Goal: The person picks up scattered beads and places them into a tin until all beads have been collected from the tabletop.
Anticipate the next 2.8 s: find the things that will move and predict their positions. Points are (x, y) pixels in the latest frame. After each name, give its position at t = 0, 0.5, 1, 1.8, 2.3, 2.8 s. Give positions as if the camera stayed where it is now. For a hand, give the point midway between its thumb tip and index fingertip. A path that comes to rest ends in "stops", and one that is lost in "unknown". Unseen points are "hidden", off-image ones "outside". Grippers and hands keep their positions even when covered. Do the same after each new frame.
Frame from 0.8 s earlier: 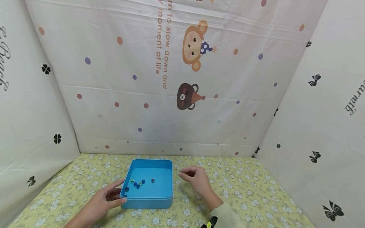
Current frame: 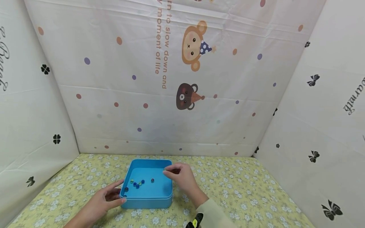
small glass bead: (164, 172) (156, 170) (149, 170) (143, 175) (143, 176) (144, 180)
right hand: (164, 173) (156, 172) (148, 172) (142, 176) (143, 178) (144, 181)

